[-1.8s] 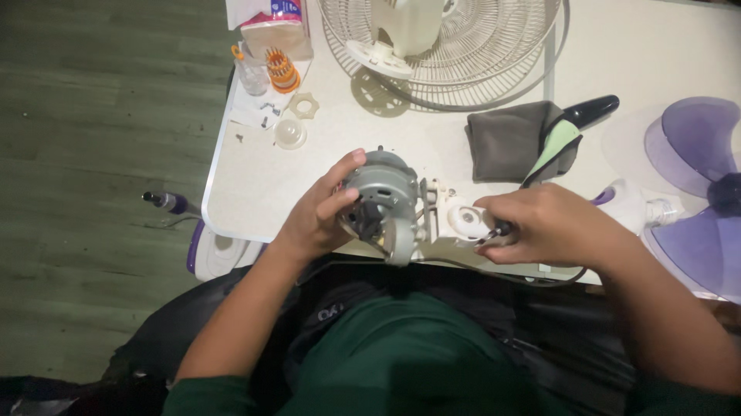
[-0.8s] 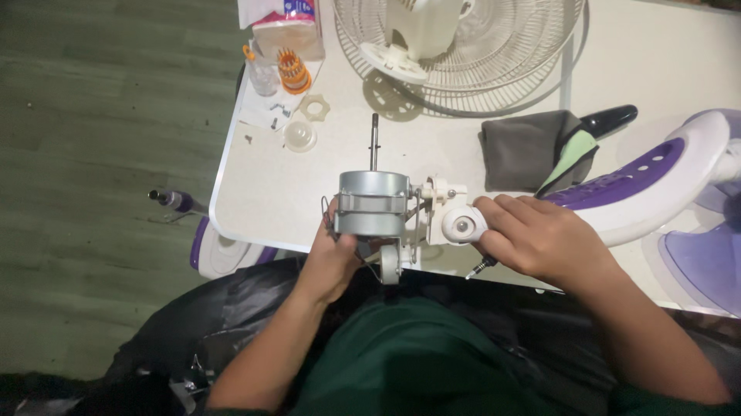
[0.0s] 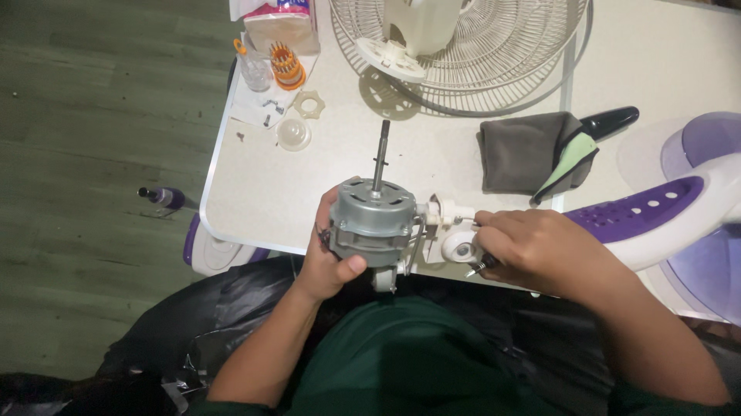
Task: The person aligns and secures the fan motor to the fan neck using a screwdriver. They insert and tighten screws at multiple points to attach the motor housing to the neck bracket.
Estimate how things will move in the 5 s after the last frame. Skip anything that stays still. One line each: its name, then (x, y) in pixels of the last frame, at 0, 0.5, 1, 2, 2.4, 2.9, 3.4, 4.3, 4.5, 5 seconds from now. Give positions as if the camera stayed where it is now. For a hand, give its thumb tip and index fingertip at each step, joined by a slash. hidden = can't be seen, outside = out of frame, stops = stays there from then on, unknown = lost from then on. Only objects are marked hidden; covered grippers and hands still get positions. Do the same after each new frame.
fan motor with white and purple neck: (448, 236) (454, 242) (457, 236) (465, 235) (460, 226) (451, 218) (453, 216) (453, 230) (443, 230) (438, 230)
red and black screwdriver: (486, 262) (505, 255) (507, 235) (510, 219) (507, 228) (495, 238) (489, 241) (506, 247) (492, 247) (482, 249)
left hand: (363, 260)/(356, 184) (372, 278)/(353, 184) (384, 290)/(356, 190) (366, 277)/(391, 187) (383, 286)/(358, 173) (398, 263)/(346, 173) (406, 263)/(343, 175) (384, 256)/(335, 169) (371, 231)/(334, 167) (362, 218)/(337, 174)
right hand: (493, 273)/(489, 242) (492, 273)/(483, 230) (490, 258)/(497, 236) (488, 253)/(469, 213) (484, 244)/(503, 225) (469, 245)/(492, 229) (461, 238)/(487, 226) (475, 259)/(472, 218) (465, 259)/(478, 237) (458, 261)/(458, 223)

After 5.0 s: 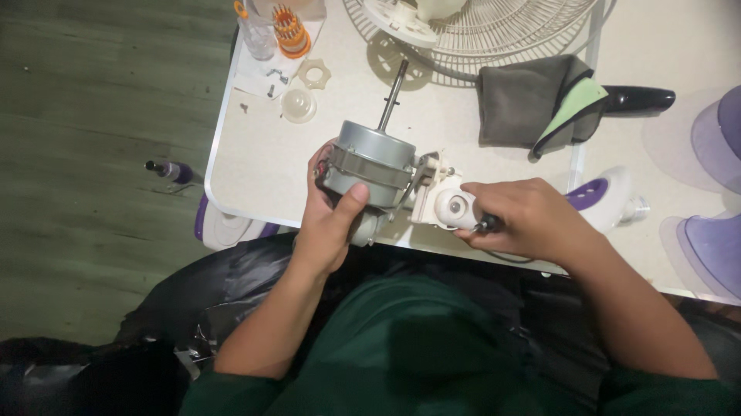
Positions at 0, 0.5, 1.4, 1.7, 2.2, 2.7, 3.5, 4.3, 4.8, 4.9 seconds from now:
red and black screwdriver: (489, 223) (494, 198) (504, 225) (498, 231) (483, 238) (496, 234) (474, 225) (502, 221) (503, 203) (502, 203)
left hand: (363, 187)/(340, 142) (339, 177)/(351, 158) (332, 184)/(345, 145) (325, 183)/(345, 144) (325, 185)/(340, 147) (327, 193)/(341, 148) (352, 202)/(325, 153) (344, 225)/(317, 159) (389, 217)/(327, 138) (385, 215)/(316, 142)
right hand: (463, 235)/(465, 196) (468, 230)/(465, 198) (476, 252)/(466, 217) (473, 256)/(457, 217) (477, 248)/(486, 220) (478, 250)/(467, 210) (458, 236)/(468, 207) (472, 251)/(501, 229) (468, 232)/(488, 210) (477, 234)/(468, 197)

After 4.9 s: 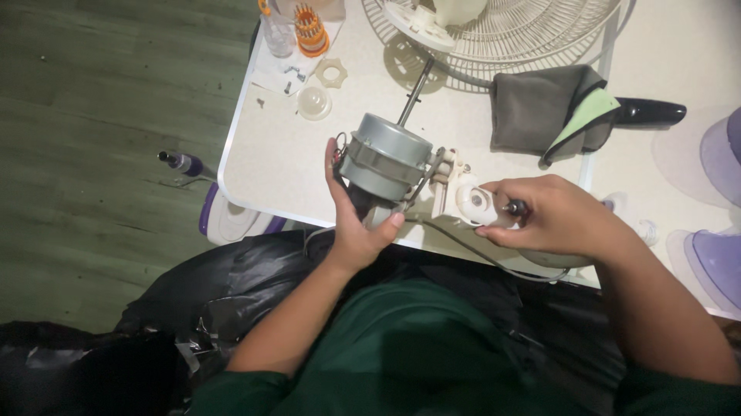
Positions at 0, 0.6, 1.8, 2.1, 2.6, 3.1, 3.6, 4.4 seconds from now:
red and black screwdriver: (515, 208) (489, 235) (500, 234) (517, 215) (485, 225) (512, 205) (494, 223) (507, 205)
left hand: (401, 214)/(334, 140) (390, 217)/(325, 148) (391, 220)/(321, 150) (390, 215)/(325, 146) (395, 209)/(328, 139) (393, 209)/(327, 140) (391, 214)/(327, 143) (348, 186)/(343, 143)
right hand: (489, 237)/(481, 200) (470, 236)/(494, 215) (467, 245)/(471, 200) (483, 238)/(508, 220) (464, 223)/(489, 203) (483, 229)/(509, 211) (465, 233)/(473, 188) (474, 237)/(496, 204)

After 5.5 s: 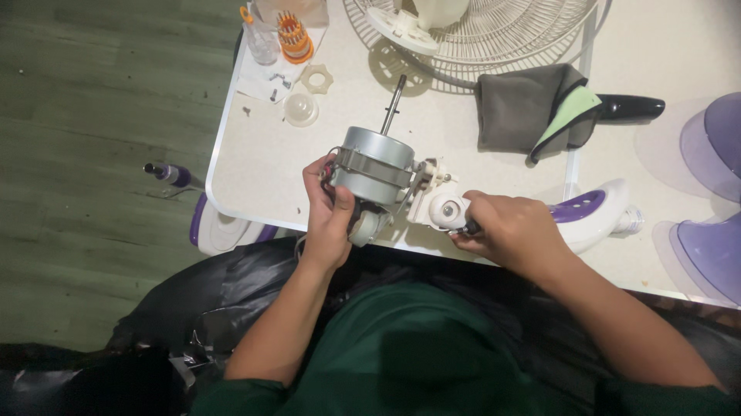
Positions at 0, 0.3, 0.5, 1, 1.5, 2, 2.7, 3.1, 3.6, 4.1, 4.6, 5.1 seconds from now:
fan motor with white and purple neck: (438, 205) (438, 206) (446, 205) (452, 201) (439, 205) (449, 206) (436, 201) (439, 196) (445, 189) (455, 172) (456, 153) (454, 149)
red and black screwdriver: (470, 229) (475, 226) (490, 214) (499, 203) (476, 221) (495, 212) (472, 214) (471, 205) (483, 188) (489, 149) (491, 129) (489, 124)
left hand: (340, 188)/(335, 158) (341, 191)/(335, 158) (341, 194)/(335, 158) (340, 193)/(334, 155) (338, 186)/(335, 153) (334, 189)/(336, 155) (341, 176)/(343, 160) (348, 176)/(350, 167) (360, 164)/(353, 167) (362, 153)/(355, 161) (364, 165)/(354, 157) (405, 217)/(401, 163)
right hand: (456, 238)/(471, 206) (457, 240)/(474, 211) (468, 242)/(477, 210) (474, 241)/(485, 204) (459, 239)/(481, 213) (468, 246)/(490, 214) (456, 237)/(475, 210) (460, 227)/(476, 203) (467, 219)/(481, 192) (474, 187)/(485, 173) (477, 164)/(505, 149) (477, 158)/(502, 146)

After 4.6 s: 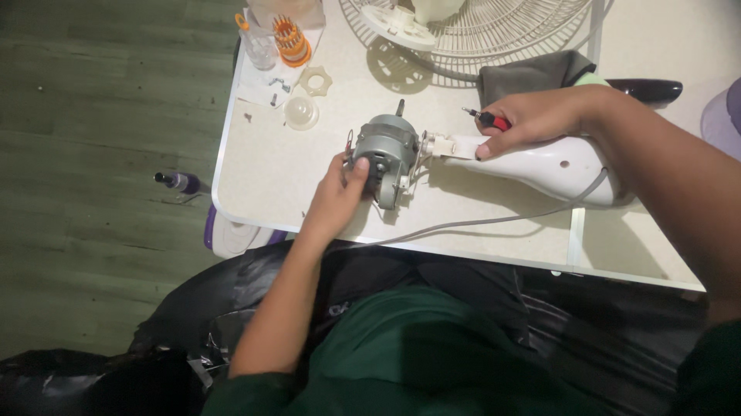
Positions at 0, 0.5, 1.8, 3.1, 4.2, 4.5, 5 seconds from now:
fan motor with white and purple neck: (456, 147) (454, 143) (464, 163) stops
red and black screwdriver: (491, 120) (489, 115) (487, 207) (447, 194) stops
left hand: (364, 163)/(355, 155) (407, 213)/(399, 159) (400, 200)/(407, 162) (411, 206)/(409, 162) (407, 199)/(410, 162) stops
right hand: (478, 156)/(507, 140) (478, 151)/(504, 137) (479, 225)/(500, 201) (453, 209)/(452, 191) (451, 213)/(450, 197) (451, 213)/(450, 198) (454, 217)/(455, 206)

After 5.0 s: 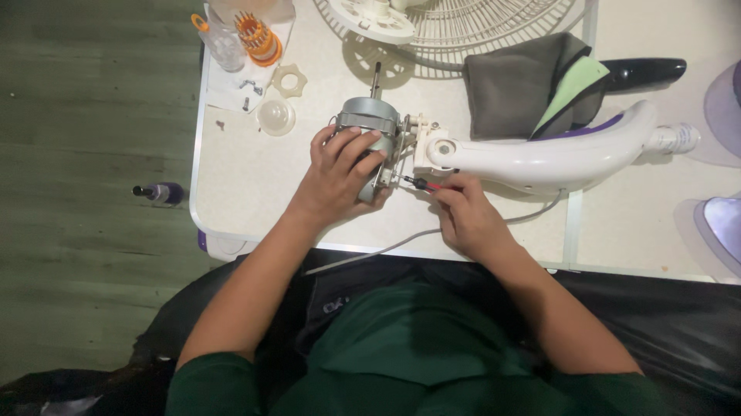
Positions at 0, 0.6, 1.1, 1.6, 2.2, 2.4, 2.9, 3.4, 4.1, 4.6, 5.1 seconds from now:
red and black screwdriver: (428, 186) (427, 179) (425, 179) (416, 199) (415, 195) (413, 195) (413, 191) (420, 194) (426, 202) (430, 204) (475, 192)
left hand: (386, 188)/(382, 153) (384, 192)/(383, 143) (383, 191)/(382, 147) (385, 191)/(382, 142) (381, 196)/(374, 150) (379, 193)/(372, 154) (374, 190)/(365, 157) (375, 192)/(364, 163) (375, 209)/(354, 189) (378, 210)/(348, 181) (360, 196)/(345, 194)
right hand: (440, 204)/(439, 194) (439, 200)/(437, 192) (439, 194)/(437, 187) (417, 211)/(416, 196) (415, 206)/(415, 193) (413, 202)/(412, 190) (414, 199)/(411, 188) (419, 198)/(416, 187) (424, 207)/(423, 196) (427, 209)/(425, 197) (468, 196)/(486, 174)

